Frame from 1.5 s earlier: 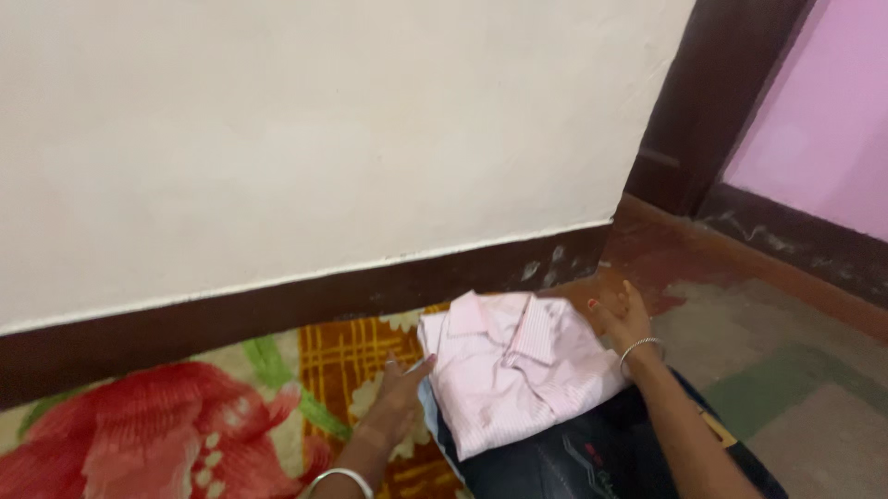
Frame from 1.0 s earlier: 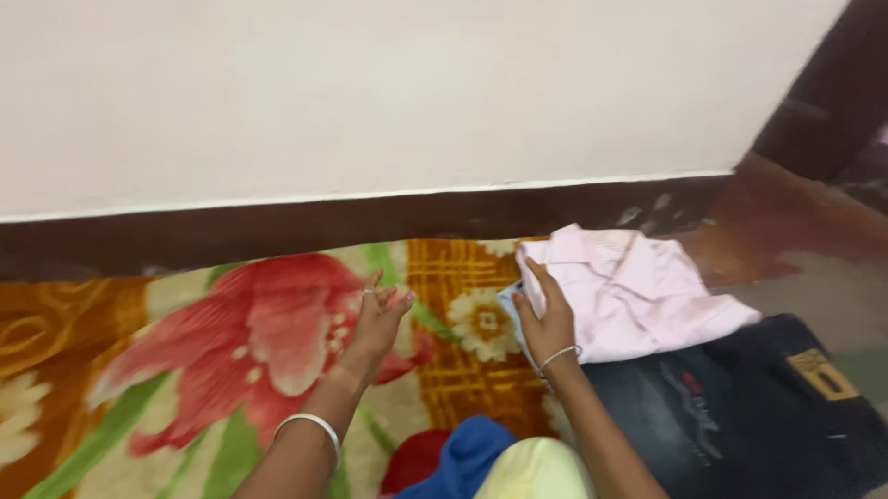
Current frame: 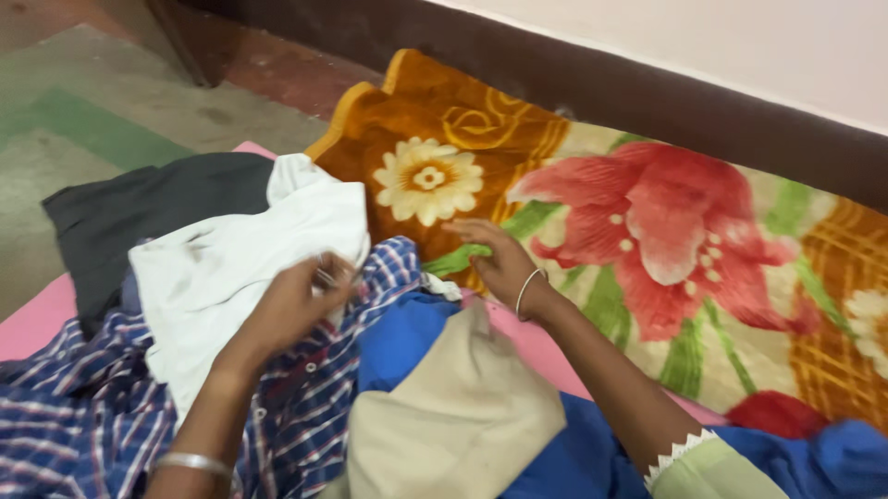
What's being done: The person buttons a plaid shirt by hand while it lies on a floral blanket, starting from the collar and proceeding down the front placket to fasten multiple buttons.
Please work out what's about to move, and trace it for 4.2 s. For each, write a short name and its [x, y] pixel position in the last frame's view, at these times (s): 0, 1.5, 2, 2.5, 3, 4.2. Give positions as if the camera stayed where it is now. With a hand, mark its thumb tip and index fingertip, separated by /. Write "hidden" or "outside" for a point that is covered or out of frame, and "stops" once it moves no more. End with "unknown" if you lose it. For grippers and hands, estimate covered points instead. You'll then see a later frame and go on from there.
blue plaid shirt: [271, 395] [372, 201] [645, 280] [548, 332] [542, 342] outside
left hand: [354, 292]/[349, 290] [361, 141]/[367, 101] [650, 60]/[676, 36] [581, 315]/[592, 288] [603, 328]/[594, 331] unknown
right hand: [477, 261]/[445, 226] [633, 107]/[648, 81] outside [717, 333]/[725, 307] [609, 326]/[603, 333] unknown

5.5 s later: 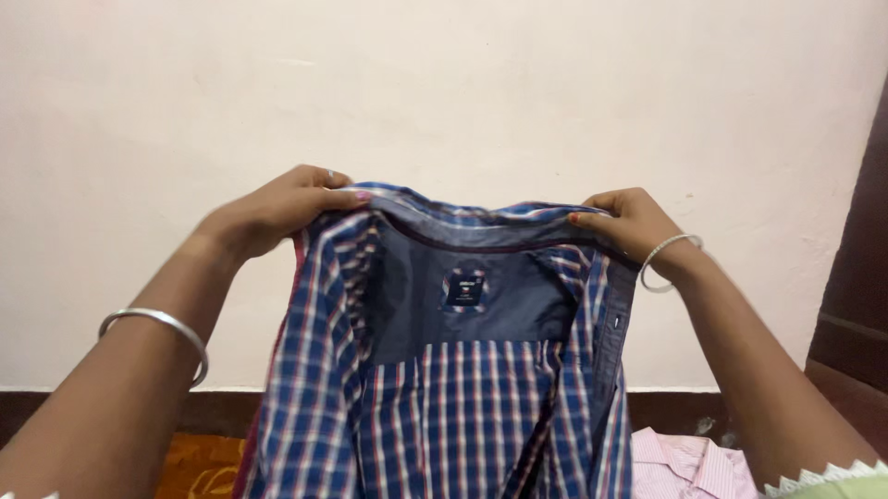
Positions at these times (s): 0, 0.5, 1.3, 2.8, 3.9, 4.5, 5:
blue plaid shirt: [458, 388] [464, 432] outside outside outside outside outside
left hand: [362, 200]/[359, 222] [356, 292]/[344, 299] [374, 438]/[378, 442] outside outside outside outside
right hand: [576, 223]/[578, 235] [569, 277]/[559, 288] [486, 437]/[490, 421] outside outside outside outside

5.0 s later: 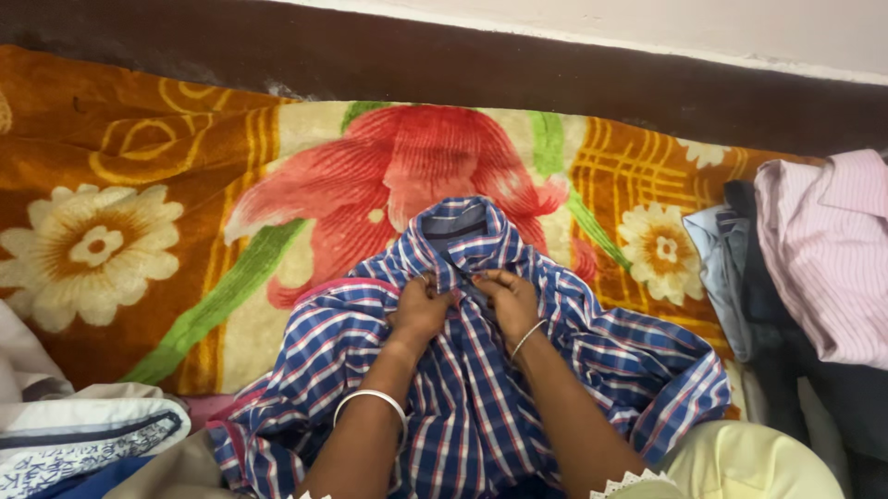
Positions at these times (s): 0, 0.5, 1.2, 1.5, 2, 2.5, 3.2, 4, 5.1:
left hand: [457, 294]/[447, 292] [460, 290]/[458, 288] [457, 293]/[451, 301] [449, 300]/[448, 292] [451, 298]/[449, 290] [447, 300]/[442, 288] [450, 296]/[435, 289] [413, 336]/[413, 314] [460, 363]/[454, 358]
right hand: [480, 283]/[474, 277] [482, 288]/[473, 282] [472, 292]/[471, 288] [464, 305]/[464, 298] [471, 304]/[463, 293] [462, 305]/[461, 297] [458, 303]/[458, 293] [490, 332]/[495, 321] [479, 344]/[489, 333]

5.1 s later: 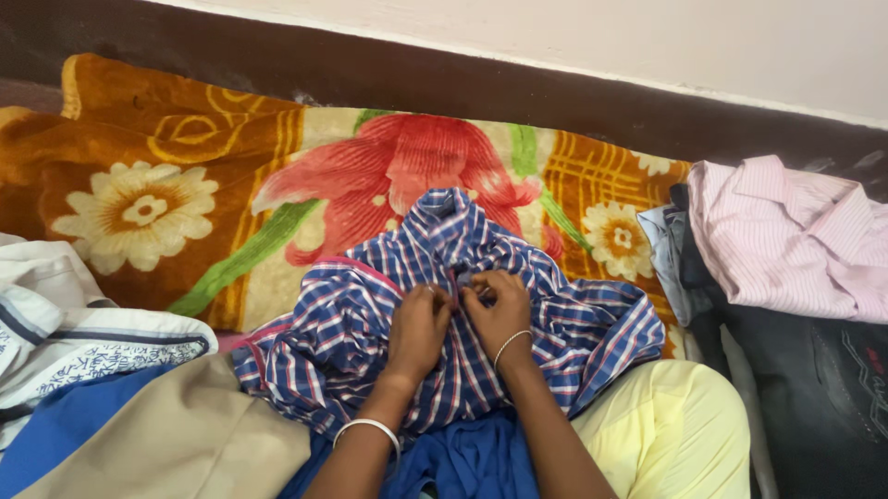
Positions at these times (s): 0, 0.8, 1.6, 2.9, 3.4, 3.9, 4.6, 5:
blue plaid shirt: [455, 326] [449, 330] [452, 326] [454, 330] [449, 328] [451, 312] [457, 310] [459, 307]
left hand: [451, 305]/[447, 302] [450, 299]/[449, 293] [448, 300]/[451, 294] [440, 302]/[441, 294] [444, 297]/[428, 292] [443, 257]/[424, 250] [445, 246]/[432, 247] [449, 253]/[426, 237]
right hand: [466, 291]/[474, 282] [456, 298]/[461, 294] [458, 298]/[459, 296] [458, 304]/[455, 297] [450, 309]/[453, 299] [450, 269]/[454, 267] [459, 252]/[458, 252] [458, 256]/[458, 259]

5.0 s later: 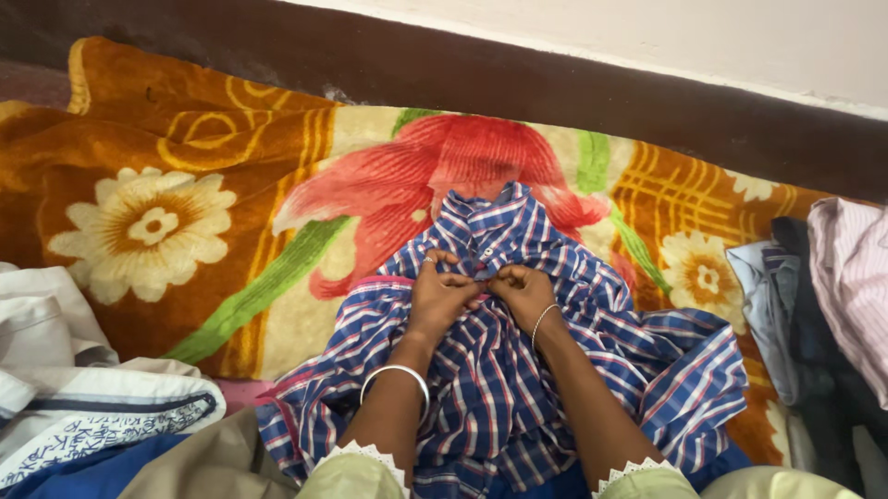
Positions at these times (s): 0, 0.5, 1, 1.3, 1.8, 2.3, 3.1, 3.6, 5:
blue plaid shirt: [490, 347] [490, 345] [488, 347] [486, 352] [479, 355] [478, 355] [483, 364] [472, 371] [487, 370]
left hand: [483, 283]/[456, 262] [477, 279]/[475, 280] [478, 283]/[475, 280] [472, 288]/[471, 283] [462, 300]/[455, 287] [471, 302]/[458, 293] [440, 314]/[443, 304] [381, 324]/[378, 311] [476, 382]/[470, 368]
right hand: [491, 283]/[491, 285] [491, 286]/[489, 279] [489, 287]/[488, 281] [485, 298]/[485, 291] [477, 308]/[478, 297] [485, 295]/[480, 296] [519, 344]/[523, 310] [521, 345]/[520, 324] [507, 329]/[501, 339]

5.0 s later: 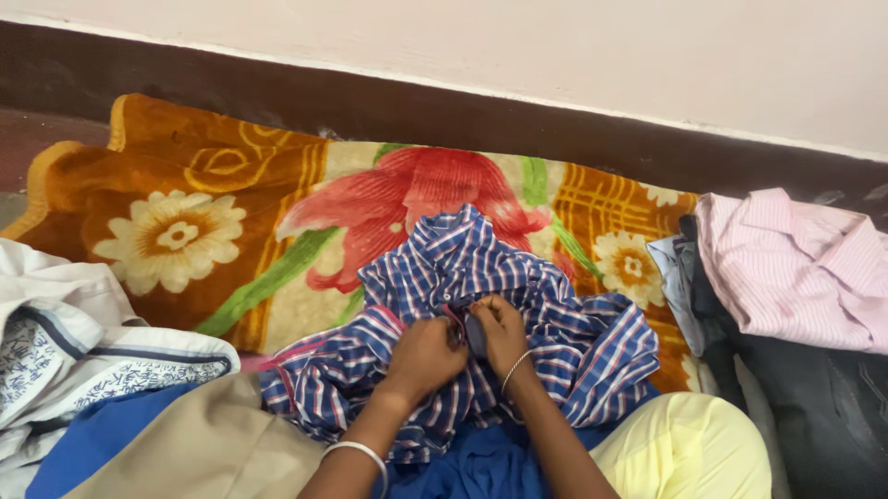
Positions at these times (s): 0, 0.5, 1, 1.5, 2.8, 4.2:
right hand: [477, 305]/[473, 314] [469, 317]/[465, 320] [467, 325]/[470, 320] stops

